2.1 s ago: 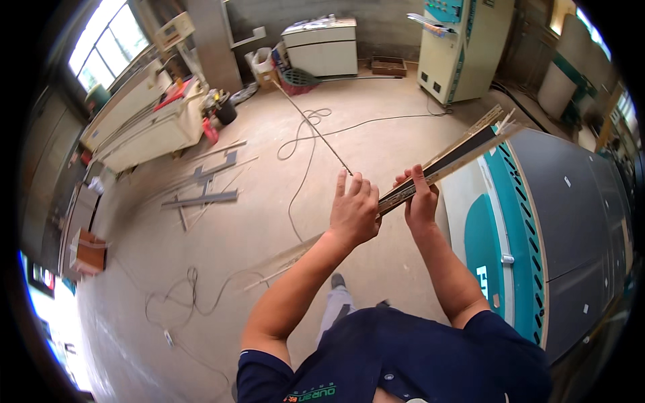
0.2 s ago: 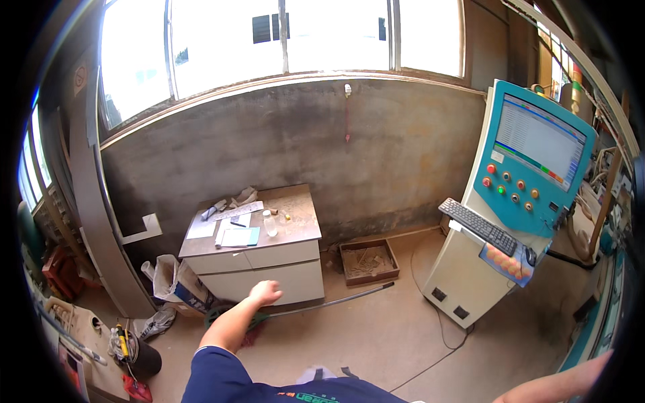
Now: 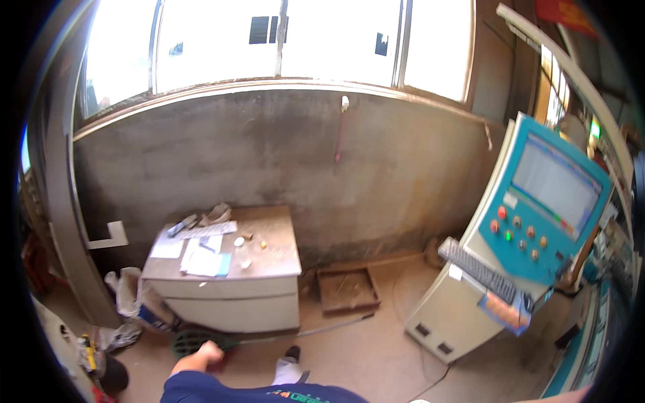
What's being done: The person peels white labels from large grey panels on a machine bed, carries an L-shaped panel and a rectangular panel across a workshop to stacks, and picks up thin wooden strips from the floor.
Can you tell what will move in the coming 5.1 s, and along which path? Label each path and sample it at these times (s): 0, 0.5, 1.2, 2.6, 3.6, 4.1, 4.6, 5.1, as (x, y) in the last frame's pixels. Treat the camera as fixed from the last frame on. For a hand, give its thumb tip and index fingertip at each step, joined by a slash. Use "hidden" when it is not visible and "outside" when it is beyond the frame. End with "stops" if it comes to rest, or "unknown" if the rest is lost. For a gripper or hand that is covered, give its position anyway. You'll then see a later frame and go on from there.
left hand: (223, 358)/(219, 356) (284, 346)/(280, 348) (294, 337)/(292, 335) unknown

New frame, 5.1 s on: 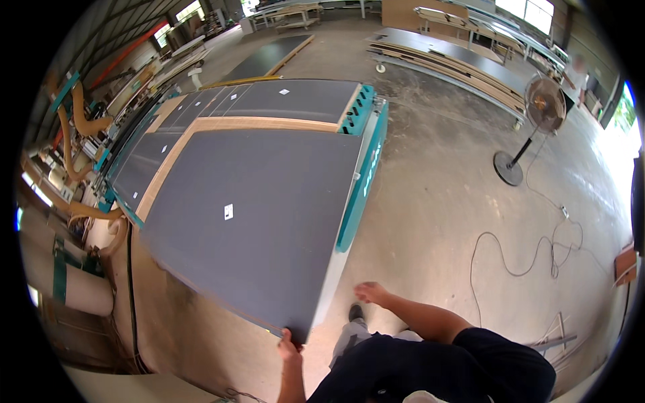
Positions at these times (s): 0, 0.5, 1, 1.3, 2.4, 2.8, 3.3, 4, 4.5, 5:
large grey panel with white label: (242, 214) (306, 252) (337, 258) (345, 255) (330, 242) (349, 157) (365, 61) (408, 21) (397, 18) (394, 31)
left hand: (284, 328)/(293, 333) (351, 354)/(360, 352) (289, 356)/(300, 352) (259, 338)/(269, 332) (243, 358)/(249, 353) (252, 300)/(257, 288) (322, 173)/(318, 167) (351, 42)/(349, 45) (351, 40)/(352, 42) (344, 30)/(343, 37)
right hand: (355, 297)/(354, 291) (408, 273)/(407, 274) (457, 264)/(454, 269) (447, 270)/(445, 278) (448, 205)/(445, 215) (476, 155)/(469, 159) (499, 109)/(490, 107) (504, 85)/(499, 84) (479, 54)/(476, 54) (446, 38)/(445, 42)

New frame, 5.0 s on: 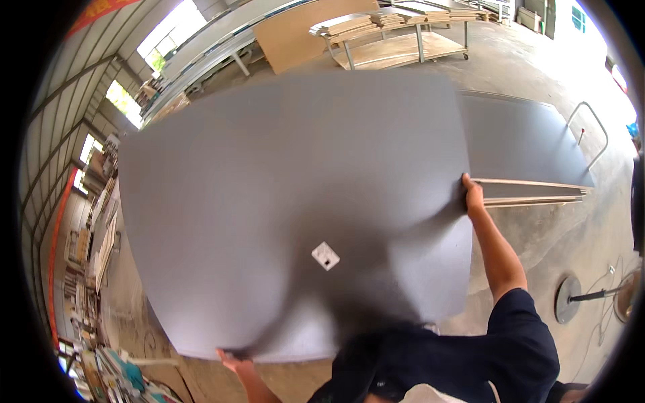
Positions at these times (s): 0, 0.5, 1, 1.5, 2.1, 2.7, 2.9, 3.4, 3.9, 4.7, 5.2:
large grey panel with white label: (307, 222) (321, 221) (326, 211) (337, 191) (358, 177) (360, 165) (362, 164) (366, 168) (360, 155) (354, 155) (355, 159)
medium grey panel with white label: (524, 139) (524, 139) (524, 139) (524, 139) (524, 139) (524, 139) (503, 156) (516, 161) (523, 147) (513, 133) (510, 145)
left hand: (217, 347)/(227, 342) (223, 308)/(231, 310) (219, 264)/(227, 272) (223, 244)/(230, 254) (260, 227)/(269, 235) (267, 227)/(274, 235) (259, 228)/(268, 236) (253, 224)/(261, 236) (260, 218)/(266, 233) (264, 220)/(272, 235) (265, 221)/(274, 235)
right hand: (464, 174)/(460, 181) (430, 175)/(432, 186) (446, 190)/(445, 200) (442, 186)/(444, 198) (427, 217)/(443, 204) (433, 206)/(448, 198) (462, 207)/(473, 213) (490, 203)/(483, 211) (507, 196)/(496, 201) (490, 185)/(476, 190) (482, 198)/(466, 201)

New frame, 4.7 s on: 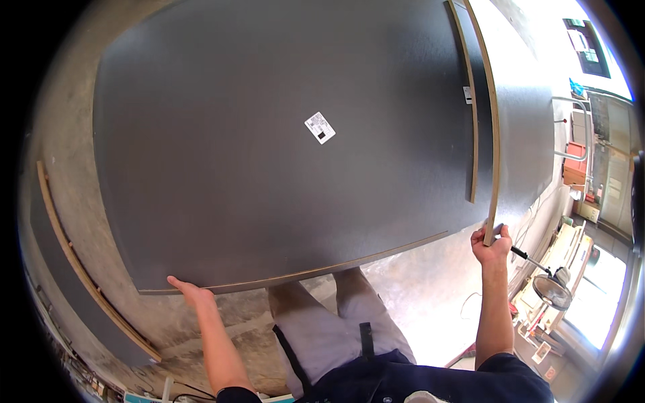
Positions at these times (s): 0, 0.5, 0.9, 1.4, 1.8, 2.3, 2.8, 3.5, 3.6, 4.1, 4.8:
medium grey panel with white label: (522, 116) (513, 129) (508, 133) (479, 123) (479, 123) (479, 123) (479, 123) hidden hidden hidden hidden
left hand: (168, 277)/(184, 275) (170, 278)/(187, 274) (176, 271)/(194, 273) (244, 367)/(244, 377) (244, 258)/(233, 265) (406, 279)/(393, 275) (404, 331)/(400, 323) (427, 362)/(425, 357) (415, 374)/(414, 368) outside outside
right hand: (506, 226)/(489, 224) (492, 238)/(476, 235) (486, 239)/(469, 236) (420, 264)/(415, 273) (377, 315)/(363, 317) (348, 361)/(337, 357) (339, 362)/(333, 357) (350, 369)/(347, 366) (342, 372)/(340, 368) (312, 401)/(311, 397) (262, 399)/(263, 397)

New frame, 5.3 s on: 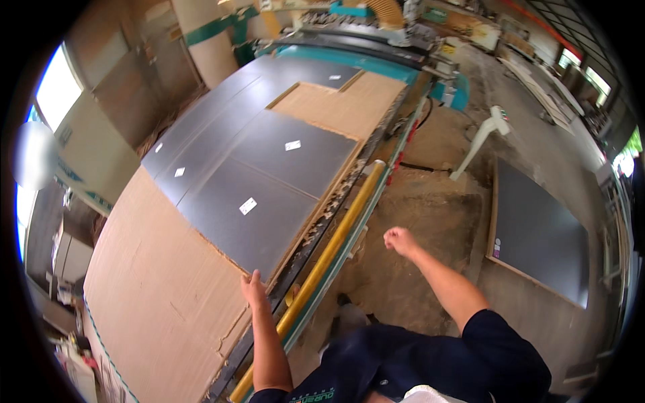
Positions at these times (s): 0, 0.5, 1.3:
small grey rectangular panel: (246, 210) (249, 206) (287, 227)
small grey rectangular panel: (292, 150) (291, 150) (333, 153)
left hand: (257, 272)/(256, 277) (270, 267)/(253, 274) (306, 288)/(305, 298)
right hand: (384, 238)/(384, 240) (344, 150)/(345, 138) (380, 144)/(382, 151)

